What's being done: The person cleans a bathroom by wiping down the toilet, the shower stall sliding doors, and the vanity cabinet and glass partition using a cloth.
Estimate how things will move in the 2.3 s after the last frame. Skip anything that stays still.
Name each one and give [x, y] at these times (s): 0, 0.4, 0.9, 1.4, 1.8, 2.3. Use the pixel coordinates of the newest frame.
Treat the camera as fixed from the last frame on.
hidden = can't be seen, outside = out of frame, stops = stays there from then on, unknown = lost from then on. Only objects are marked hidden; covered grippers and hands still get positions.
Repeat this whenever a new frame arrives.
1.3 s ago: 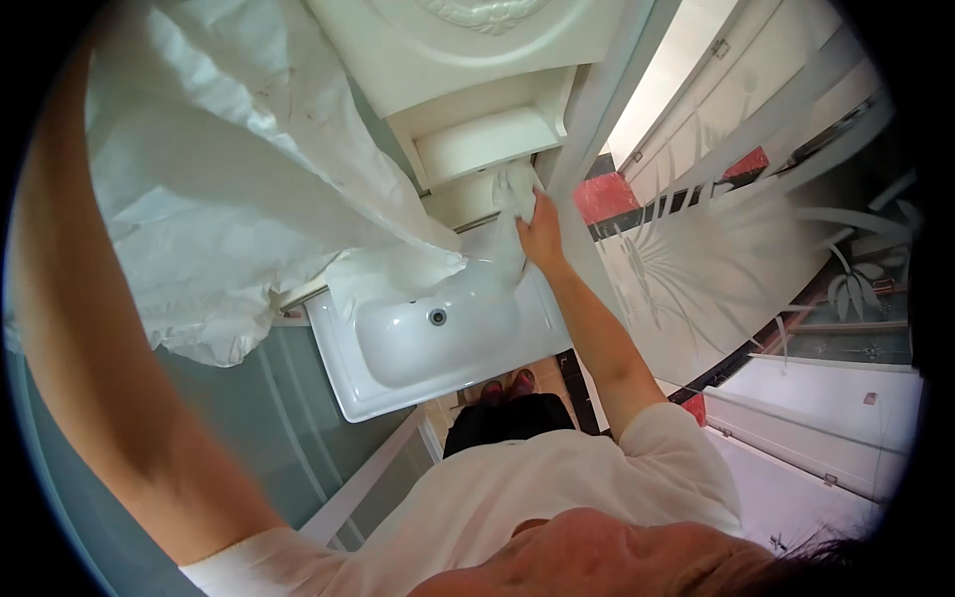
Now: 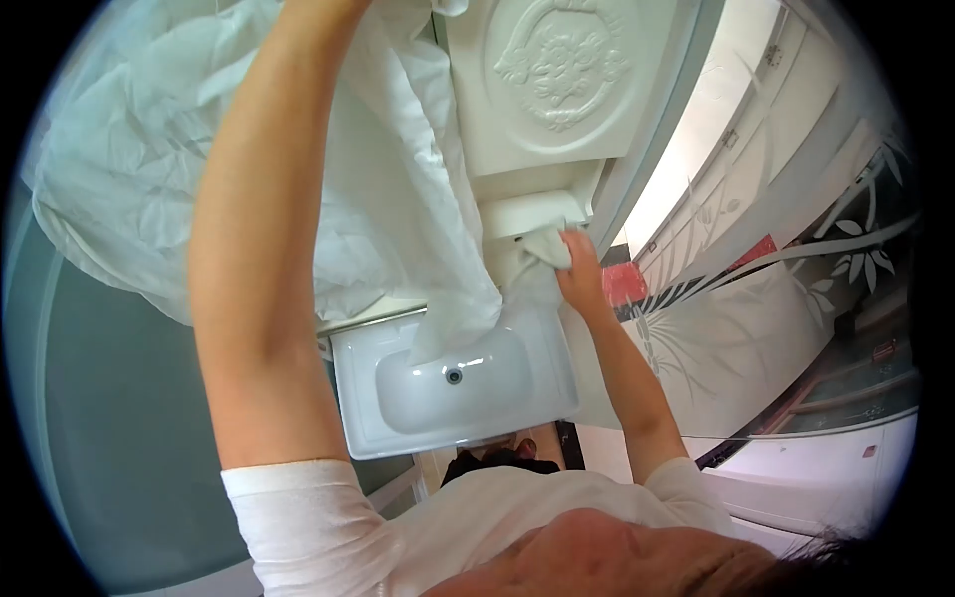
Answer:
pale gray-green cleaning cloth: hidden [501, 206] [789, 90] [693, 93] [677, 150] [668, 364]

